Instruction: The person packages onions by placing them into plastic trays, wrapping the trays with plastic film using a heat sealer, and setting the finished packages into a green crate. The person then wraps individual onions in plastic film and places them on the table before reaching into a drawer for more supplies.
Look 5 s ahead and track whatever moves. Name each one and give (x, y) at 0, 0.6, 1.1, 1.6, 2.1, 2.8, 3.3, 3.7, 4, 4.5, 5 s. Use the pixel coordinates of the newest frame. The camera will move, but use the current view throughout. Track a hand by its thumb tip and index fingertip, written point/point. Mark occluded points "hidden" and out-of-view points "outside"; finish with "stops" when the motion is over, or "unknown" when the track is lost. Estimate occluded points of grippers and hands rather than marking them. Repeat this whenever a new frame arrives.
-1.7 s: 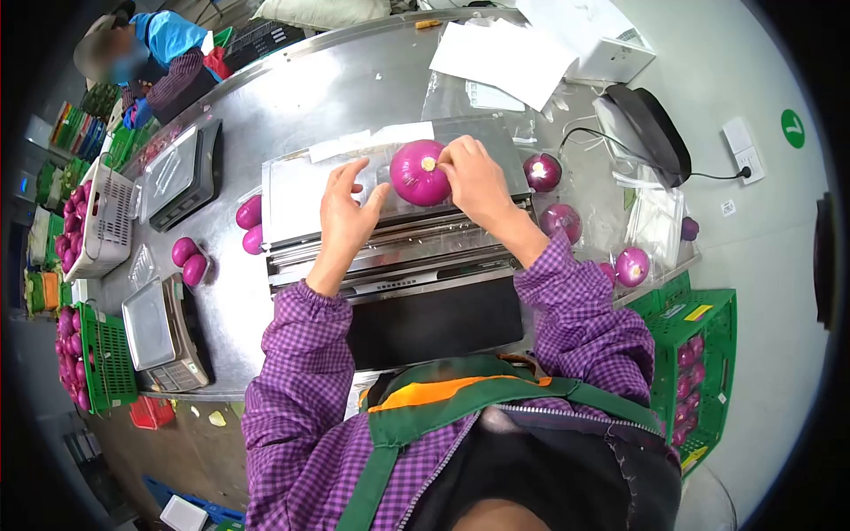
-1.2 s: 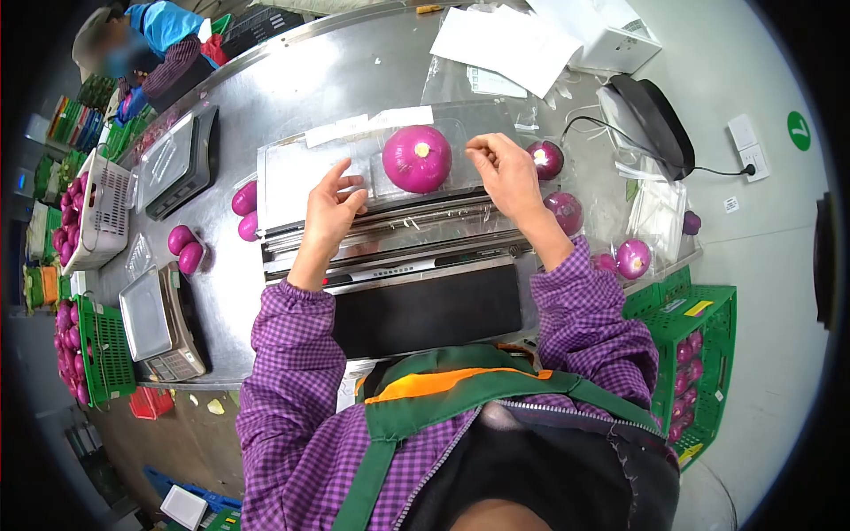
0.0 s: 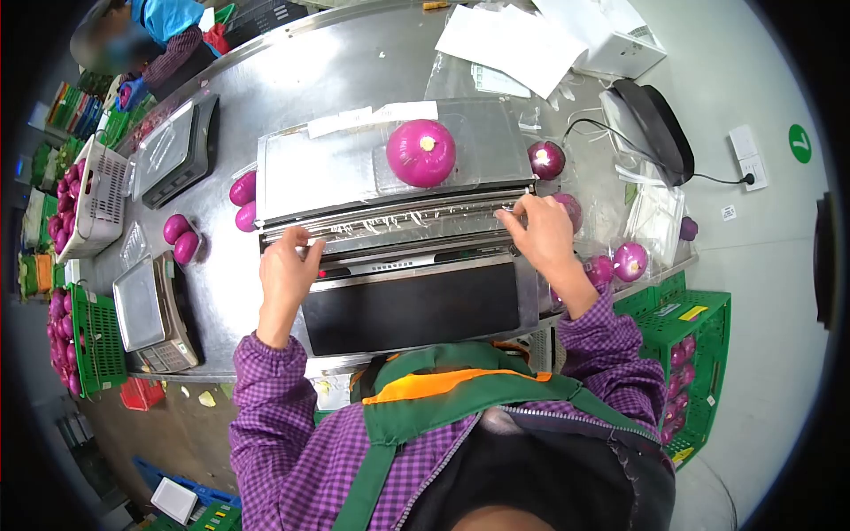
clear tray with one red onion: (421, 154) (421, 154) (421, 154) (429, 198) (439, 302) (436, 350) (431, 368) (478, 405) (488, 383) (625, 225) (611, 205)
clear plastic wrapping film: (405, 222) (423, 250) (397, 127) (409, 231) (400, 226) stops
left hand: (320, 243)/(306, 236) (336, 284)/(334, 260) (340, 81)/(347, 90) (357, 169)/(381, 187) (381, 274)/(403, 299) (329, 350)/(339, 357) (427, 353)/(431, 343) (418, 387)/(429, 353) (439, 389)/(448, 359) (512, 321)/(505, 297) (460, 307)/(456, 294)
right hand: (502, 212)/(522, 212) (532, 214)/(523, 210) (470, 70)/(458, 66) (474, 156)/(465, 169) (474, 274)/(469, 296) (540, 314)/(528, 328) (458, 344)/(443, 342) (502, 391)/(483, 383) (555, 336)/(506, 335) (661, 233)/(644, 229) (635, 203)/(629, 207)

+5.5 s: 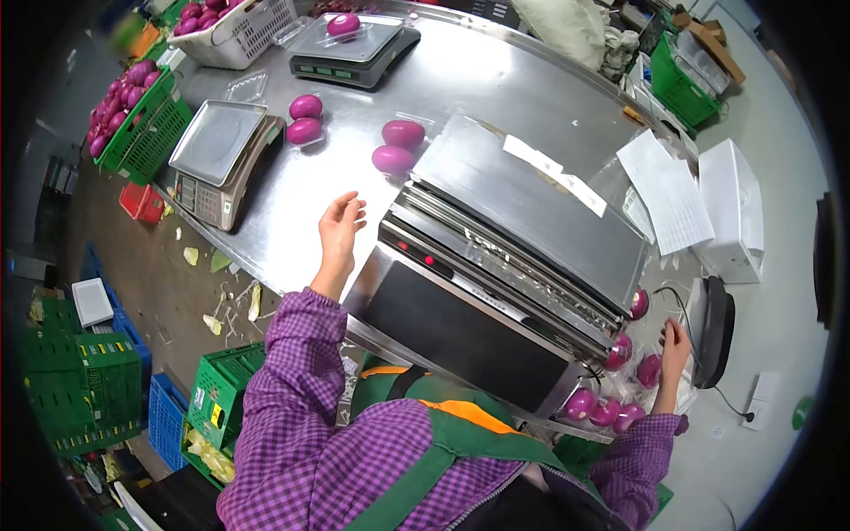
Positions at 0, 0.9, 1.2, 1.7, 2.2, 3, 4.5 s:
clear tray with two red onions: (398, 147) (395, 145) (381, 111) (572, 232) (592, 237) (592, 237) (480, 369)
clear plastic wrapping film: (502, 268) (502, 268) (502, 268) (502, 268) (511, 278) (553, 254) (498, 265)
left hand: (357, 202)/(358, 196) (380, 159)/(381, 166) (358, 132)/(356, 133) (552, 210)/(534, 201) (490, 233)/(476, 215) (542, 146)/(526, 175) (421, 338)/(423, 361)
right hand: (669, 326)/(669, 320) (384, 116)/(409, 125) (391, 85)/(420, 86) (611, 231)/(601, 255) (619, 310)/(620, 319) (735, 294)/(734, 268) (547, 398)/(532, 403)

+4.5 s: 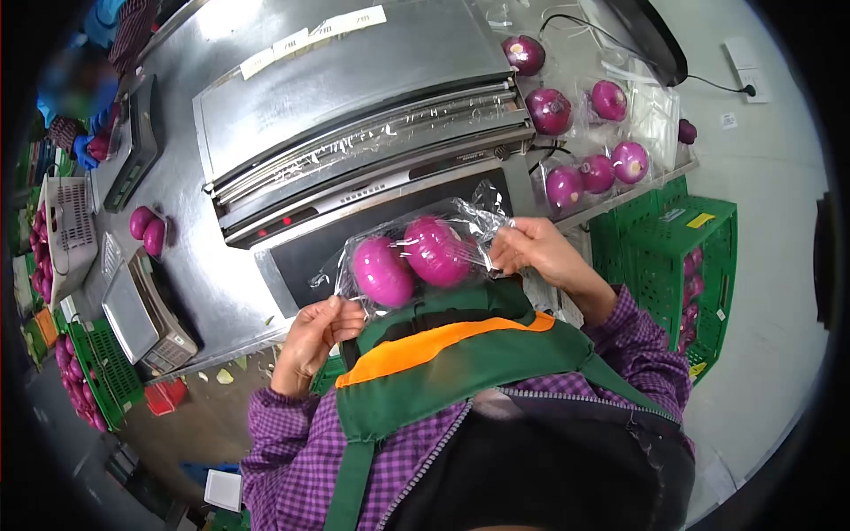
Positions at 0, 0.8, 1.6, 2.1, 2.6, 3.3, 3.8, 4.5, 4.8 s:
clear tray with two red onions: (410, 262) (426, 293) (458, 309) (607, 105) (585, 42) stops
clear tray with two red onions: hidden hidden hidden (195, 176) (195, 176) (195, 176) (195, 176) (172, 200) (237, 92)
left hand: (332, 292)/(360, 302) (422, 304)/(429, 296) (371, 296)/(419, 283) (482, 199)/(497, 188) (510, 182)/(505, 177) (215, 237)/(218, 236) (200, 237)/(206, 232) (154, 252)/(172, 239) (167, 154)/(192, 139)
right hand: (502, 227)/(495, 243) (447, 283)/(436, 287) (541, 251)/(485, 249) (653, 113)/(628, 103) (608, 49)/(599, 45) outside (164, 179)/(160, 166) (133, 193)/(151, 164) (215, 51)/(244, 41)

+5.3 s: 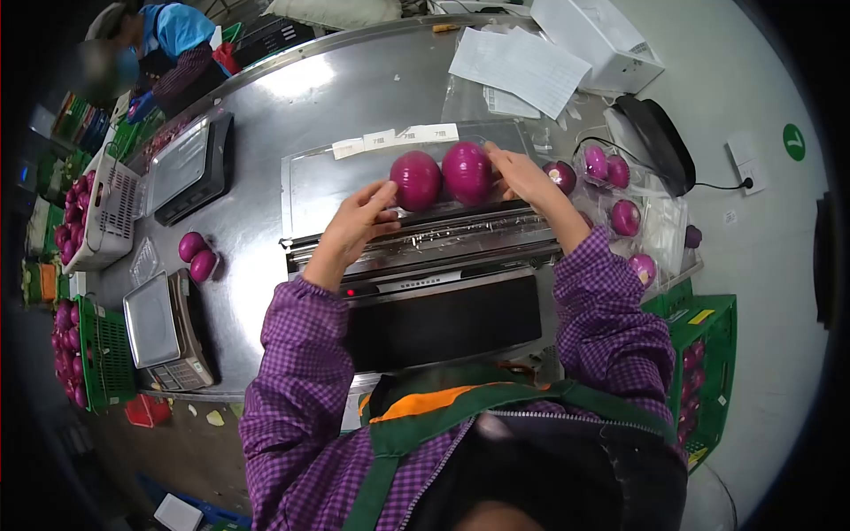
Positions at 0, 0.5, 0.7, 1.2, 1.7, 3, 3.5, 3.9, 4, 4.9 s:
clear tray with two red onions: (441, 177) (439, 177) (439, 177) (439, 177) (454, 261) (460, 358) (460, 361) (454, 368) (453, 370) (499, 375)
clear plastic wrapping film: (438, 239) (438, 248) (442, 268) (427, 161) (443, 263) (421, 243) stops
left hand: (389, 186)/(392, 191) (371, 264)/(358, 242) (372, 309)/(369, 287) (377, 112)/(384, 122) (390, 209)/(415, 236) (360, 370)/(385, 371) (357, 372)/(369, 380) (444, 372)/(435, 369) (458, 369)/(454, 367) (514, 334)/(519, 336)
right hand: (490, 149)/(493, 168) (526, 224)/(528, 221) (555, 238)/(546, 237) (480, 98)/(472, 101) (504, 194)/(494, 228) (551, 313)/(542, 329) (559, 321)/(552, 336) (486, 366)/(480, 363) (477, 373)/(469, 367) (555, 354)/(531, 333)

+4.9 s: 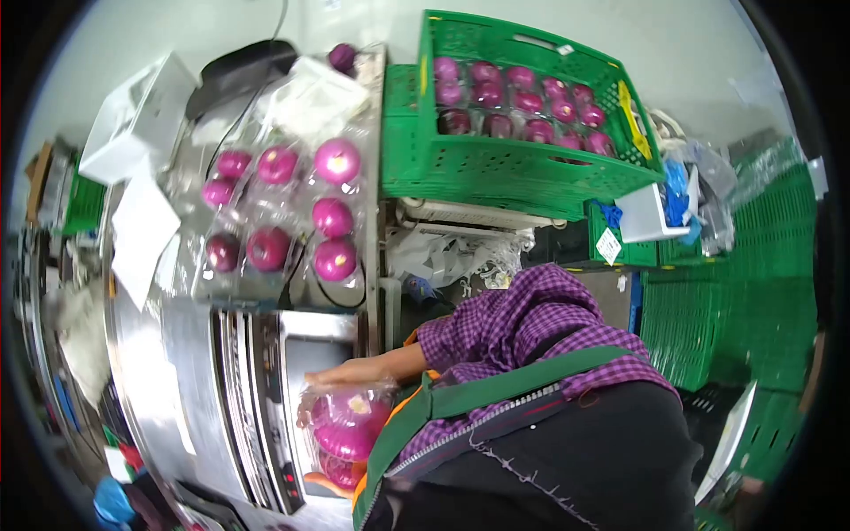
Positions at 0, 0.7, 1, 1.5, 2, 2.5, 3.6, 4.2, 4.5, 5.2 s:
clear tray with two red onions: (348, 433) (337, 312) (285, 308) (171, 239) (185, 238) hidden hidden (176, 257) stops
clear tray with two red onions: outside outside outside outside outside outside (234, 526) (190, 421) stops
clear plastic wrapping film: (250, 405) (250, 405) (250, 405) (250, 405) (250, 405) (250, 405) (250, 405) (250, 405) (259, 398) (195, 450)
left hand: (292, 436)/(318, 400) (278, 369)/(309, 327) (249, 391)/(266, 350) (257, 427)/(259, 407) (263, 507)/(259, 498) (276, 530)/outside outside (205, 447)/(202, 438) (249, 479)/(246, 482) outside
right hand: (327, 395)/(307, 404) (359, 228)/(335, 259) (283, 236)/(274, 260) (175, 201)/(179, 212) (181, 218)/(188, 212) (133, 350)/(135, 343) (236, 519)/(211, 512) (193, 412)/(174, 377) (219, 368)/(216, 350) (104, 403)/(101, 414)

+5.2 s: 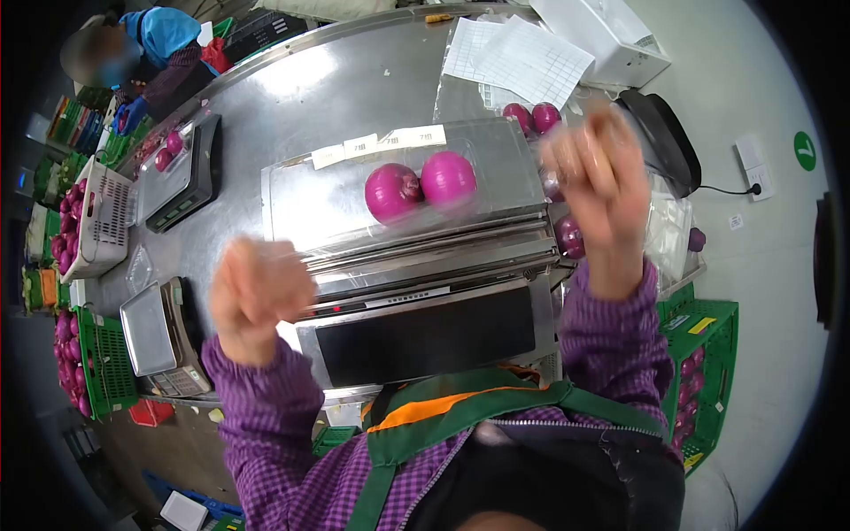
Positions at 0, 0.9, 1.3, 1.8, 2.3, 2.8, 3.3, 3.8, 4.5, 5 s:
clear tray with two red onions: (420, 187) (453, 342) (454, 368) (451, 372) (453, 390) (492, 424) (524, 340) (617, 118) (576, 115) (474, 109)
clear plastic wrapping film: (425, 226) (432, 299) (418, 256) stops
left hand: (245, 251)/(256, 273) (378, 304)/(401, 317) (397, 341)/(419, 350) (352, 386)/(365, 400) (455, 390)/(453, 392) (437, 415)/(459, 384) (439, 330)/(481, 327) (492, 340)/(484, 326) (402, 320)/(402, 303) (219, 242)/(225, 239)
right hand: (596, 130)/(565, 103) (503, 292)/(496, 322) (504, 331)/(496, 355) (554, 327)/(543, 336) (466, 387)/(456, 380) (495, 393)/(492, 394) (571, 311)/(544, 297) (646, 131)/(632, 127) (580, 103)/(575, 100) (325, 124)/(325, 128)

